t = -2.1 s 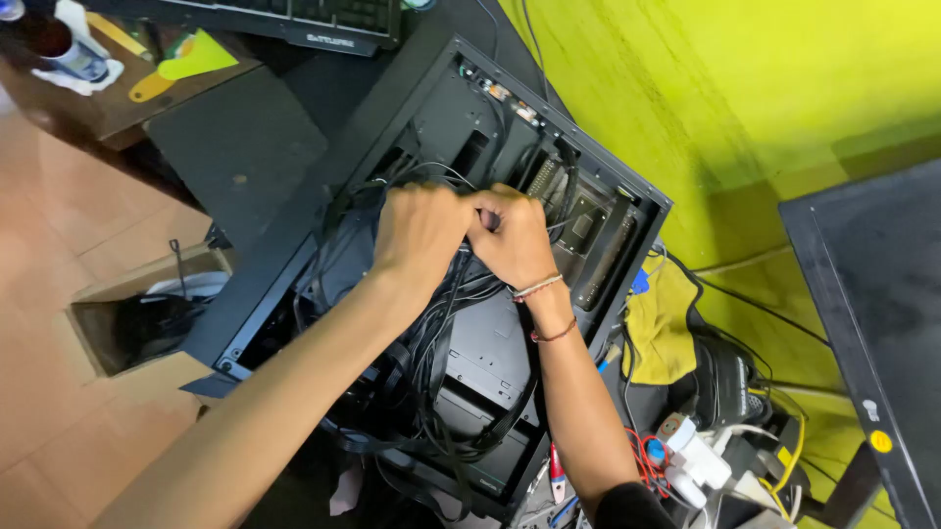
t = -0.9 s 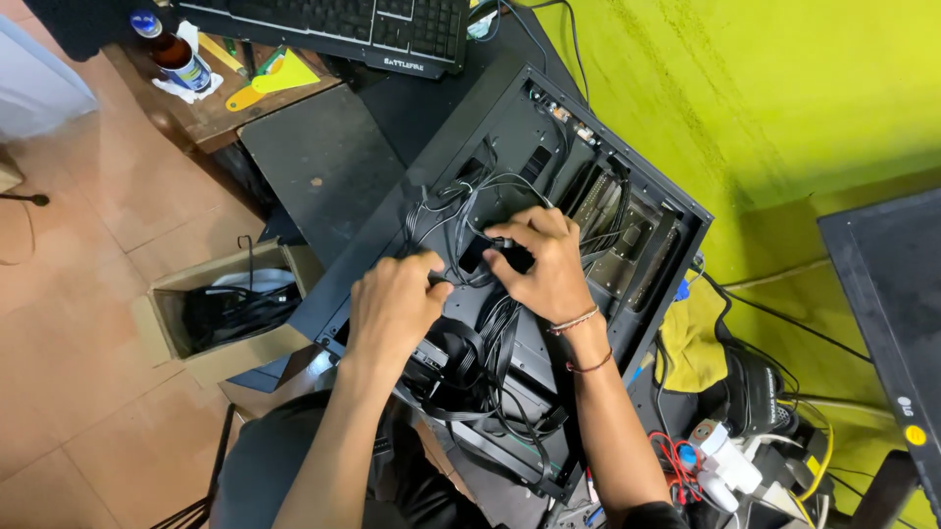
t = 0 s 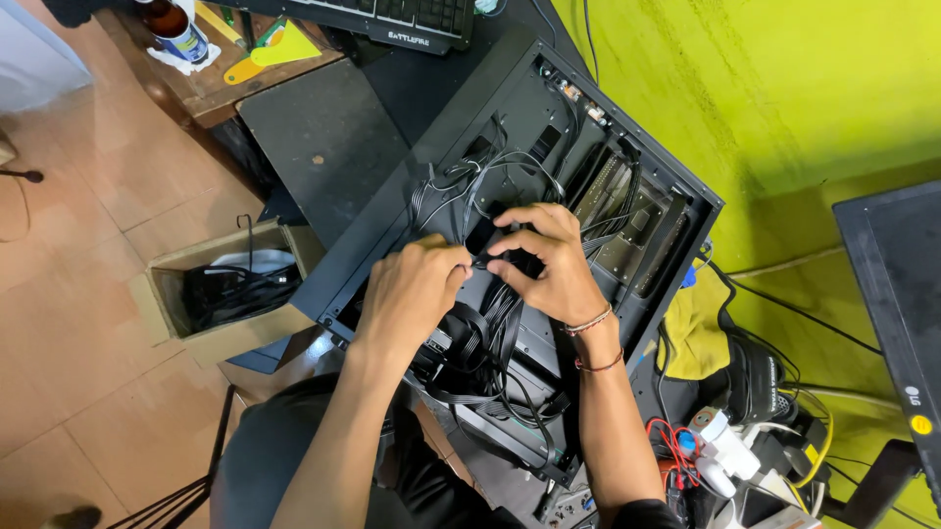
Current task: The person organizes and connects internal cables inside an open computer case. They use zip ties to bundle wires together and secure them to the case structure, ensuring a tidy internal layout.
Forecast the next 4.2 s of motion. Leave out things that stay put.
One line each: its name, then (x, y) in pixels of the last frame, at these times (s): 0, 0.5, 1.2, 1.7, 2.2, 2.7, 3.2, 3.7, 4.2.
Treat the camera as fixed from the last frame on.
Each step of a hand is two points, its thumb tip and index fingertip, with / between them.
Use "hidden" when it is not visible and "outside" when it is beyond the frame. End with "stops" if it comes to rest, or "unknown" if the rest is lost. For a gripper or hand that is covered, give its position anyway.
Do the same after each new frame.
black zip tie: (478, 264) (481, 265) (476, 270) (483, 254) (472, 253) (462, 252) (455, 259) (456, 272) (446, 271)
left hand: (454, 273)/(457, 283) (459, 284)/(451, 302) (472, 254)/(471, 253) (489, 276)/(462, 257) (469, 278)/(455, 240) (459, 262)/(458, 222) (456, 277)/(446, 251) (460, 285)/(450, 273) (450, 286)/(436, 274)
right hand: (494, 267)/(495, 256) (489, 254)/(503, 251) (481, 295)/(491, 293) (506, 248)/(478, 243) (474, 267)/(470, 266) (473, 255)/(461, 246) (465, 260)/(458, 253) (454, 266)/(460, 257) (454, 263)/(455, 255)

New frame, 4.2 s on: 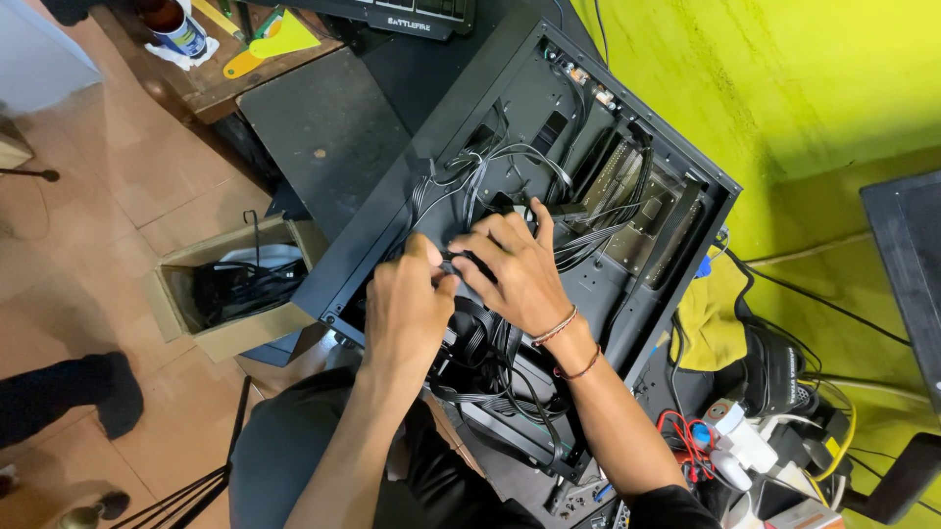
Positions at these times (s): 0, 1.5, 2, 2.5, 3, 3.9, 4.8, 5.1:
black zip tie: (447, 267) (477, 250) (474, 250) (472, 265) (474, 252) stops
left hand: (451, 282)/(437, 270) (478, 251)/(468, 243) (454, 264)/(468, 254) (455, 243)/(457, 227) (477, 266)/(448, 233) (476, 260)/(464, 227) (460, 264)/(453, 236) (465, 259)/(457, 266)
right hand: (454, 260)/(455, 250) (487, 266)/(487, 272) (472, 252)/(474, 245) (474, 272)/(491, 277) (493, 248)/(482, 241) (509, 254)/(492, 248) stops

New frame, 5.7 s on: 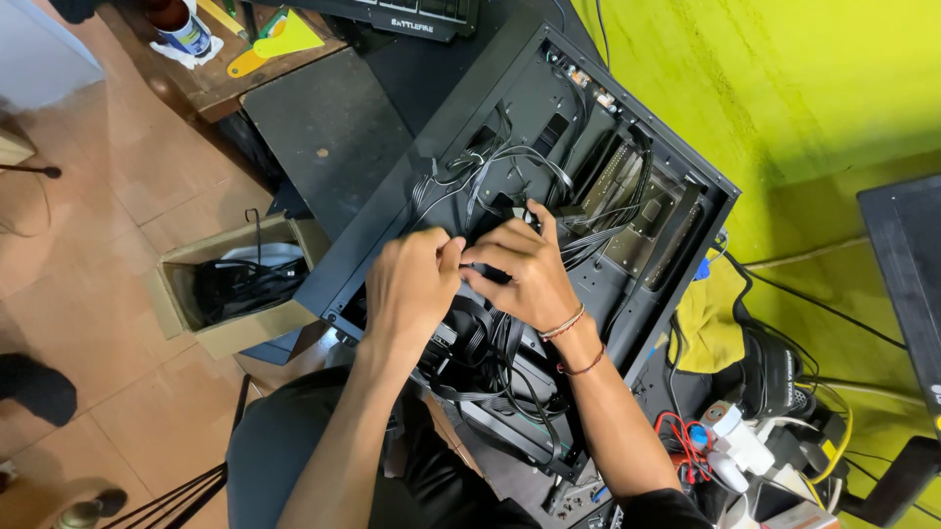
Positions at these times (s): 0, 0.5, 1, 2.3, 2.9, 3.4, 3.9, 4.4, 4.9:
left hand: (457, 247)/(449, 271) (449, 239)/(435, 258) (475, 268)/(454, 298) (453, 263)/(450, 276) (450, 257)/(442, 271) (443, 262)/(435, 276) (447, 259)/(441, 271) (455, 253)/(445, 261) (458, 256)/(452, 269)
right hand: (462, 266)/(466, 264) (460, 270)/(461, 266) (482, 265)/(470, 259) (472, 273)/(475, 270) (495, 256)/(507, 252) (494, 255)/(504, 253) (492, 263)/(508, 260) (481, 271)/(496, 280) (462, 286)/(479, 302)

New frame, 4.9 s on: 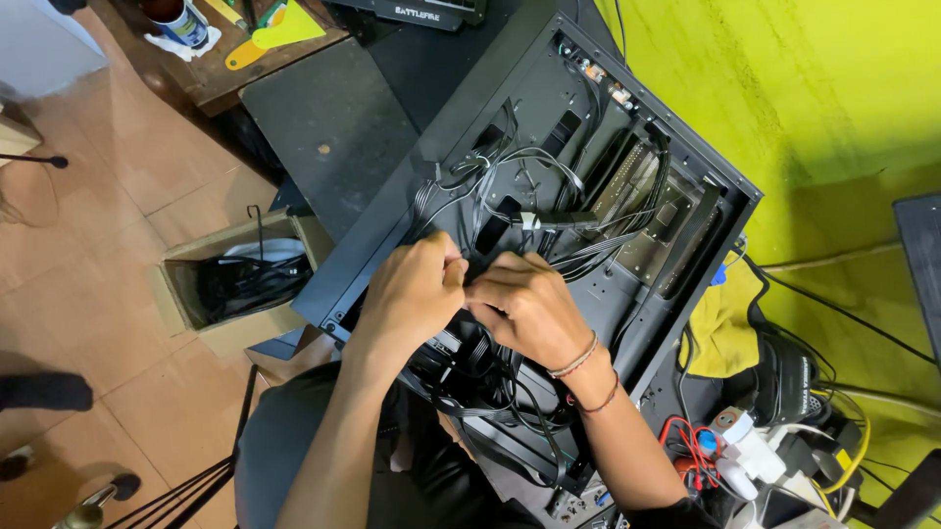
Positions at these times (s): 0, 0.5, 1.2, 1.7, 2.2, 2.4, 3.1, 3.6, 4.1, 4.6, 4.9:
black zip tie: (474, 276) (471, 283) (484, 282) (467, 249) (478, 265) (483, 263) (488, 265) (482, 260) (478, 262) (472, 257) (468, 256)
left hand: (460, 266)/(454, 278) (458, 283)/(461, 287) (464, 284)/(458, 269) (477, 257)/(466, 241) (501, 290)/(483, 250) (474, 278)/(473, 250) (469, 281)/(470, 268) (460, 272)/(463, 267) (457, 267)/(470, 241) (459, 276)/(462, 249) (454, 277)/(464, 235)
right hand: (464, 299)/(482, 315) (477, 291)/(479, 281) (491, 299)/(503, 298) (470, 305)/(471, 305) (490, 267)/(491, 269) (491, 262)/(496, 266) (504, 263)/(507, 266) (496, 251)/(500, 244) (489, 259)/(500, 237) (474, 247)/(478, 247) (473, 255)/(488, 236)

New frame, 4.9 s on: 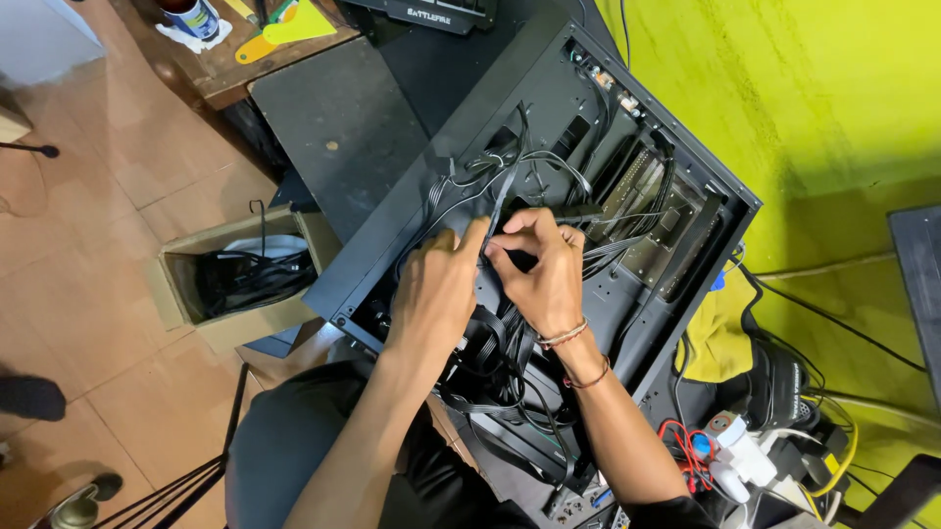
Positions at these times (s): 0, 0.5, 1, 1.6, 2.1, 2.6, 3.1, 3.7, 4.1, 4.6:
black zip tie: (484, 253) (484, 264) (486, 263) (472, 265) (469, 253) (470, 249) (465, 257) (493, 261) (493, 262) (487, 281)
left hand: (469, 274)/(480, 232) (467, 274)/(463, 268) (462, 273)/(462, 264) (456, 266)/(461, 272) (462, 260)/(456, 255) (474, 258)/(466, 236) (470, 273)/(461, 235) (486, 267)/(478, 262) (485, 272)/(479, 279) (483, 269)/(479, 278)
right hand: (488, 252)/(504, 234) (486, 279)/(512, 242) (485, 280)/(506, 251) (479, 271)/(475, 264) (480, 266)/(474, 261) (482, 257)/(476, 241) (476, 261)/(481, 255) (500, 266)/(510, 266) (500, 257)/(506, 258) (490, 293)/(494, 292)

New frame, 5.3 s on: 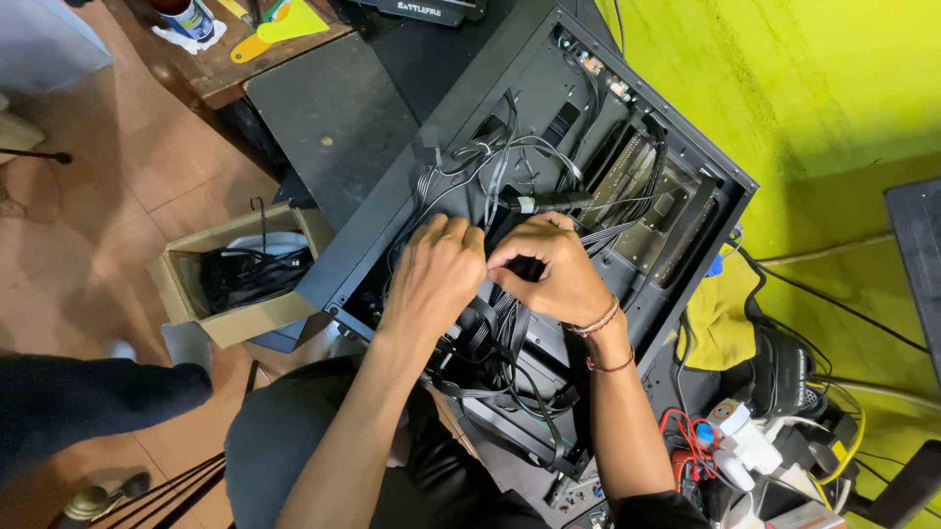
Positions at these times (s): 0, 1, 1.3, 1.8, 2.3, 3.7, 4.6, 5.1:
black zip tie: (487, 266) (485, 259) (490, 263) (493, 264) (494, 265) (499, 254) (476, 248) hidden
left hand: (476, 255)/(469, 247) (472, 250)/(486, 266) (479, 258)/(487, 261) (469, 255)/(486, 261) (482, 261)/(483, 251) (460, 264)/(473, 253) (479, 258)/(480, 245) (494, 203)/(495, 174)
right hand: (491, 276)/(489, 274) (491, 273)/(495, 266) (498, 268)/(500, 268) (506, 269)/(504, 268) (503, 269)/(508, 278) (524, 233)/(522, 236) (497, 233)/(484, 194) (498, 234)/(492, 228)

